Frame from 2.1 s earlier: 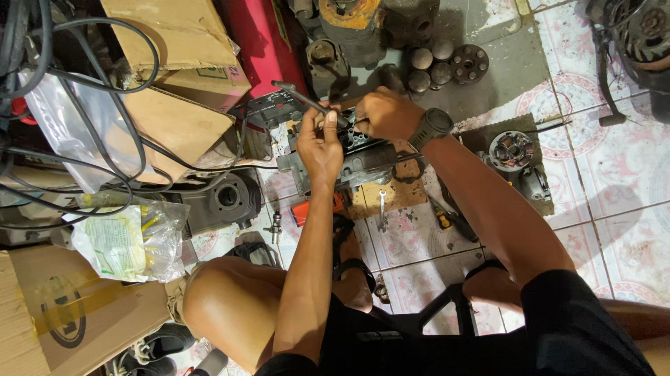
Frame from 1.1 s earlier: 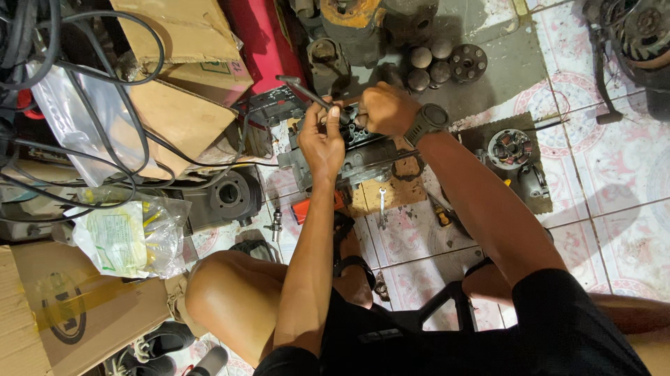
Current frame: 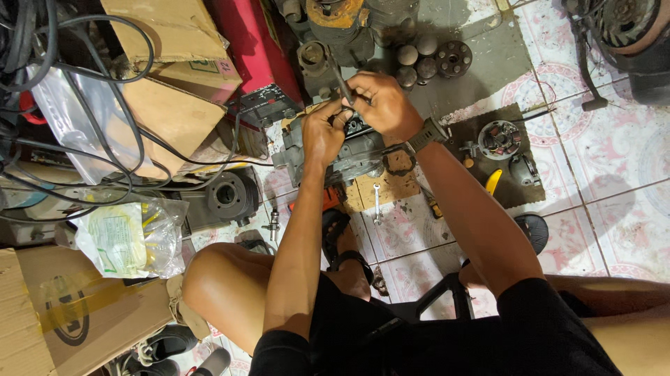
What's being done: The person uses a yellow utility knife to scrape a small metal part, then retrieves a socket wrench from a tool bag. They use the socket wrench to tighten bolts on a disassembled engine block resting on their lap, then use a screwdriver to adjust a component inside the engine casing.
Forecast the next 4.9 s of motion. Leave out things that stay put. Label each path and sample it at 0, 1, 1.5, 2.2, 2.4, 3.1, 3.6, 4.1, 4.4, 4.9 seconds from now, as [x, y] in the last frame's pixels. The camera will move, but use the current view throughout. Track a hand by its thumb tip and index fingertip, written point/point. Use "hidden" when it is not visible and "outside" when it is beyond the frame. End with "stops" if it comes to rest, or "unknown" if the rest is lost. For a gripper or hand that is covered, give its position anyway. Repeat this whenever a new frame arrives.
dark metal T-handle socket wrench: [342, 86] [343, 94] [347, 94] [343, 95] [341, 92] [301, 99] [308, 95] [308, 94] [307, 96] [334, 90]
left hand: [351, 110]/[352, 98] [350, 115]/[349, 107] [347, 118]/[347, 100] [354, 109]/[347, 107] [350, 109]/[352, 104] [322, 102]/[324, 97] [326, 102]/[328, 98] [326, 100]/[329, 95] [324, 101]/[327, 100] [359, 100]/[360, 107]
right hand: [350, 98]/[342, 93] [343, 102]/[337, 99] [341, 110]/[342, 96] [348, 104]/[349, 91] [361, 107]/[352, 98] [351, 117]/[357, 118] [345, 116]/[356, 120] [347, 113]/[354, 110] [354, 112]/[350, 103] [466, 122]/[468, 119]

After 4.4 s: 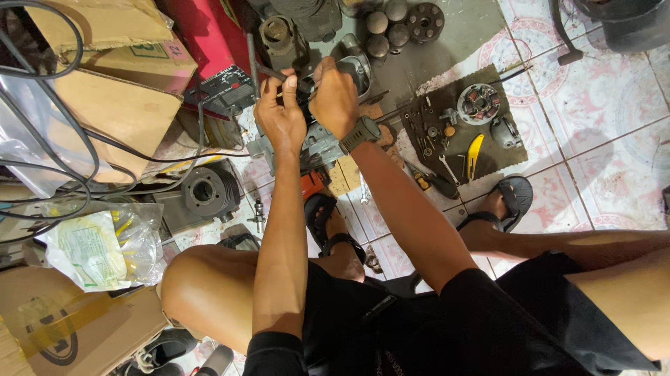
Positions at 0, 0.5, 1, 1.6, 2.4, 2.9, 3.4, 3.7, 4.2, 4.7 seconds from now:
dark metal T-handle socket wrench: [269, 73] [297, 63] [416, 65] [388, 61] [273, 87] [276, 56] [282, 77] [280, 90] [276, 101] [270, 110]
left hand: [288, 77]/[292, 75] [325, 72]/[328, 80] [432, 91]/[435, 86] [403, 83]/[402, 81] [276, 103]/[282, 110] [277, 91]/[280, 76] [292, 108]/[295, 95] [293, 117]/[295, 110] [279, 122]/[282, 103] [276, 130]/[287, 138]
right hand: [324, 87]/[319, 77] [442, 86]/[445, 82] [421, 120]/[425, 125] [445, 52]/[439, 47] [265, 87]/[269, 69] [276, 51]/[264, 43] [281, 73]/[270, 63] [277, 95]/[265, 84] [272, 107]/[266, 96] [265, 114]/[275, 107]

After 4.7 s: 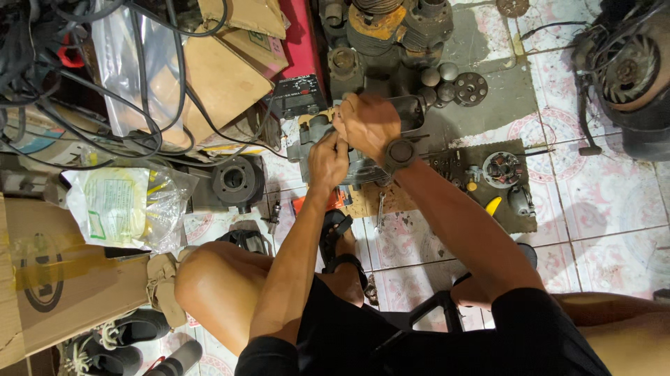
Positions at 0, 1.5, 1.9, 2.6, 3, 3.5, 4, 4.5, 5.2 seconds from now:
dark metal T-handle socket wrench: [341, 117] [357, 115] [360, 116] [359, 115] [361, 116] [356, 117] [356, 115] [355, 119] [358, 120]
left hand: [339, 136]/[345, 146] [352, 130]/[358, 122] [357, 128]/[361, 123] [354, 132]/[355, 128] [349, 127]/[352, 130] [352, 134]/[358, 125] [353, 127]/[359, 123] [357, 128]/[358, 127] [360, 129]/[353, 128]
right hand: [338, 119]/[349, 115] [388, 105]/[371, 104] [384, 110]/[364, 111] [361, 116]/[358, 105] [351, 118]/[360, 115] [353, 116]/[357, 111] [348, 121]/[364, 109] [350, 117]/[361, 116] [338, 129]/[367, 98]

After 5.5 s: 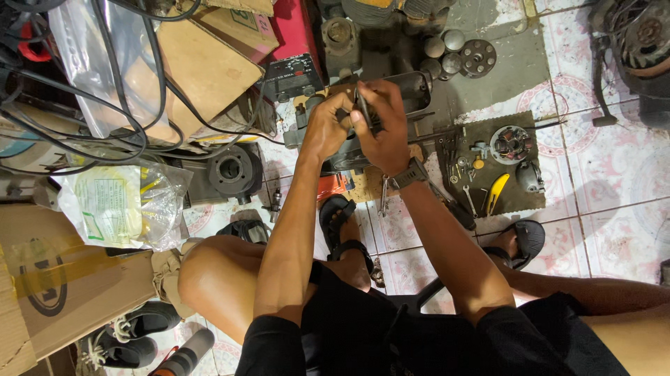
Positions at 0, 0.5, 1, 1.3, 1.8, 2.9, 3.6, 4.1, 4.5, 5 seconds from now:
left hand: [358, 111]/[355, 112] [363, 112]/[370, 100] [366, 114]/[357, 113] [363, 111]/[357, 108] [360, 116]/[364, 103] [360, 117]/[362, 101] [362, 116]/[361, 106] stops
right hand: [358, 108]/[359, 81] [371, 98]/[373, 73] [373, 108]/[375, 75] [357, 112]/[365, 94] [359, 102]/[361, 101] [358, 103]/[354, 102] [358, 102]/[356, 103] [354, 105]/[364, 105] [355, 107]/[360, 100] [357, 105]/[362, 106]

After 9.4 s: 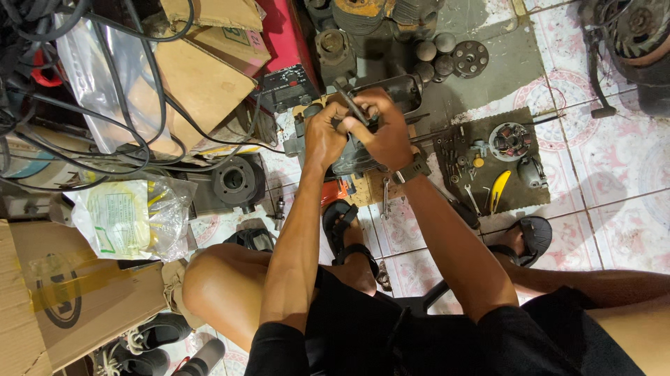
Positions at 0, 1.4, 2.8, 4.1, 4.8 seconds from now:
left hand: [353, 119]/[352, 119] [352, 115]/[354, 107] stops

